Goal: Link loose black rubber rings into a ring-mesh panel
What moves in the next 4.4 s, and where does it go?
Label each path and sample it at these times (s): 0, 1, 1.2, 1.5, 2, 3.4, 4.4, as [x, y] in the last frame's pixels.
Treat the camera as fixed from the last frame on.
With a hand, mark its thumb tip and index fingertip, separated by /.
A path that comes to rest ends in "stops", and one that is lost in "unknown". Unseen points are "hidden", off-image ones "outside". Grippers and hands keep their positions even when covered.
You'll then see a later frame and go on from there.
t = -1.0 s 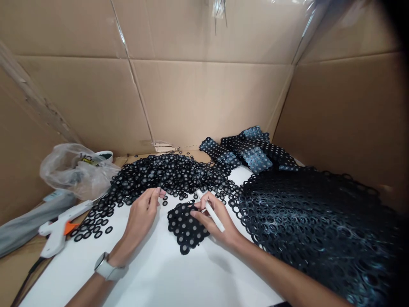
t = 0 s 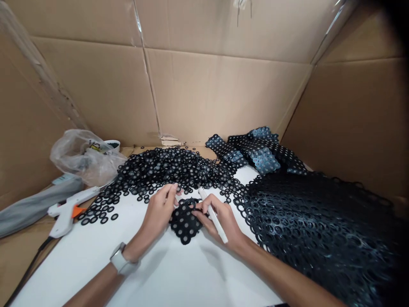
black rubber ring-mesh strip: [186, 221] [189, 218] [191, 218] [191, 216] [195, 217] [192, 220] [194, 214]
white pen-like tool: [215, 221] [218, 208] [218, 208] [219, 208] [220, 207] [221, 213] [223, 205]
left hand: [177, 187]/[181, 193] [177, 185]/[181, 187] [192, 199]/[193, 192] [173, 183]/[176, 183] [193, 207]/[199, 197] [194, 209]/[198, 202] [188, 202]/[192, 192]
right hand: [196, 215]/[204, 215] [200, 209]/[211, 203] [200, 211]/[208, 205] [202, 211]/[209, 205] [199, 213]/[210, 203] [200, 209]/[213, 209] [204, 201]/[215, 203]

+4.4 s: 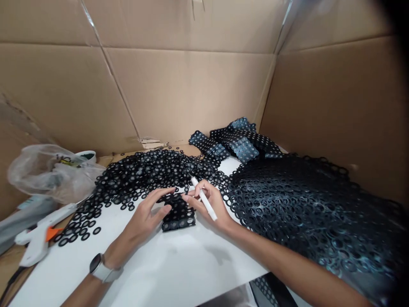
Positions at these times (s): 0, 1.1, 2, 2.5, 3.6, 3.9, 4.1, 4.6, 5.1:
black rubber ring-mesh strip: [178, 213] [197, 240] [197, 247] [196, 248] [197, 250] [198, 249] [200, 252] [197, 252] [201, 257]
white pen-like tool: [204, 200] [202, 201] [201, 200] [198, 207] [198, 206] [199, 208] [201, 203] [199, 206] [198, 208]
left hand: [172, 203]/[176, 192] outside/[215, 298] [171, 202]/[172, 196] [160, 191]/[165, 200] [161, 191]/[164, 198] [160, 192]/[160, 185] [180, 209]/[184, 200] [178, 212]/[184, 196] [177, 209]/[174, 215]
right hand: [185, 199]/[197, 199] [198, 208]/[197, 198] [186, 205]/[194, 197] [185, 208]/[192, 202] [182, 213]/[192, 201] [185, 218]/[193, 201] [184, 213]/[195, 199] [181, 216]/[193, 202] [181, 216]/[192, 204]

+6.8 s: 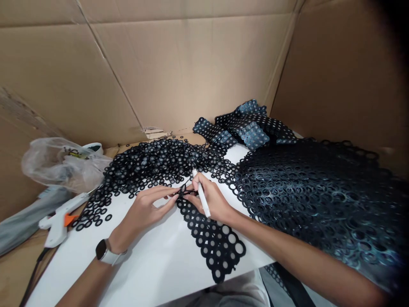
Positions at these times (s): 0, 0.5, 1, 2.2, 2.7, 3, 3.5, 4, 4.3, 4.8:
black rubber ring-mesh strip: [211, 237] [212, 239] [212, 237] [206, 238] [205, 235] [198, 217] [199, 223] stops
white pen-like tool: [202, 195] [200, 199] [202, 192] [204, 212] [208, 205] [208, 184] [207, 197] [201, 203] [204, 193] [203, 196]
left hand: [175, 197]/[181, 191] [176, 197]/[182, 197] [180, 195]/[176, 194] [175, 187]/[174, 191] [172, 186]/[170, 188] [168, 185]/[167, 187] [173, 192]/[178, 191] [175, 190]/[174, 204] [149, 177]/[152, 179] [179, 196]/[183, 187]
right hand: [187, 197]/[196, 191] [186, 198]/[195, 194] [188, 197]/[197, 188] [183, 205]/[190, 220] [187, 199]/[196, 217] [189, 190]/[203, 183] [186, 197]/[199, 194] [185, 201]/[194, 199] [188, 195]/[197, 190] [186, 199]/[196, 193]

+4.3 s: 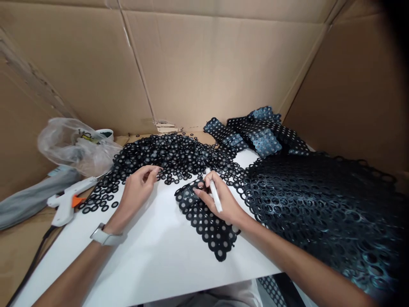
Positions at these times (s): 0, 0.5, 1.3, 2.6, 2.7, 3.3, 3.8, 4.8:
white pen-like tool: [214, 192] [214, 194] [212, 193] [217, 191] [216, 193] [214, 197] [212, 203] [214, 199]
left hand: [160, 169]/[161, 171] [189, 192]/[193, 183] [176, 180]/[181, 173] [163, 165]/[164, 166] [166, 168]/[167, 167] [189, 191]/[194, 184] [166, 174]/[167, 175] [158, 171]/[162, 177]
right hand: [197, 191]/[207, 187] [196, 195]/[207, 190] [195, 195]/[205, 190] [201, 188]/[212, 187] [200, 187]/[212, 187] [199, 191]/[208, 191] [201, 191]/[206, 197] [199, 195]/[208, 194]

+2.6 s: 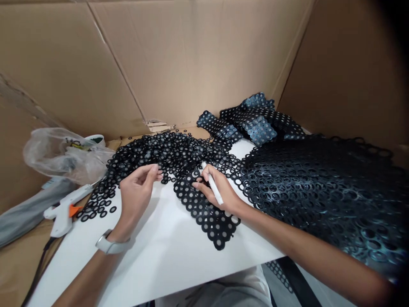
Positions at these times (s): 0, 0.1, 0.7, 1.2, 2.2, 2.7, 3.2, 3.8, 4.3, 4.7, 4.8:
white pen-like tool: [213, 186] [213, 188] [210, 193] [209, 199] [211, 194] [215, 190] [217, 193] [215, 190] stops
left hand: [156, 166]/[158, 166] [160, 169]/[161, 167] [185, 189]/[189, 181] [160, 174]/[162, 175] [152, 172]/[157, 177] [186, 195]/[197, 188] [181, 182]/[183, 182] [184, 191]/[193, 184] [189, 193]/[195, 186] [158, 169]/[157, 156] [164, 174]/[166, 163]
right hand: [197, 185]/[208, 182] [196, 184]/[208, 183] [195, 188]/[204, 187] [197, 188]/[202, 193] [195, 192]/[204, 190] [194, 192]/[208, 186] [196, 193]/[208, 189] [195, 195]/[207, 186] [195, 195]/[208, 186] [194, 195]/[208, 188] [192, 192]/[207, 186]

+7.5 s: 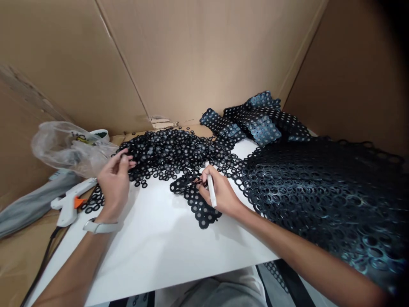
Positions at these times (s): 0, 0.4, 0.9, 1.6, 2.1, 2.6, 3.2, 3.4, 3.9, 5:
left hand: [129, 153]/[128, 148] [171, 178]/[170, 171] [169, 173]/[174, 168] [187, 185]/[193, 181] [141, 159]/[145, 146] [169, 176]/[174, 171] [171, 177]/[179, 172] [167, 181]/[179, 177] [173, 172]/[176, 169] [166, 171]/[167, 166]

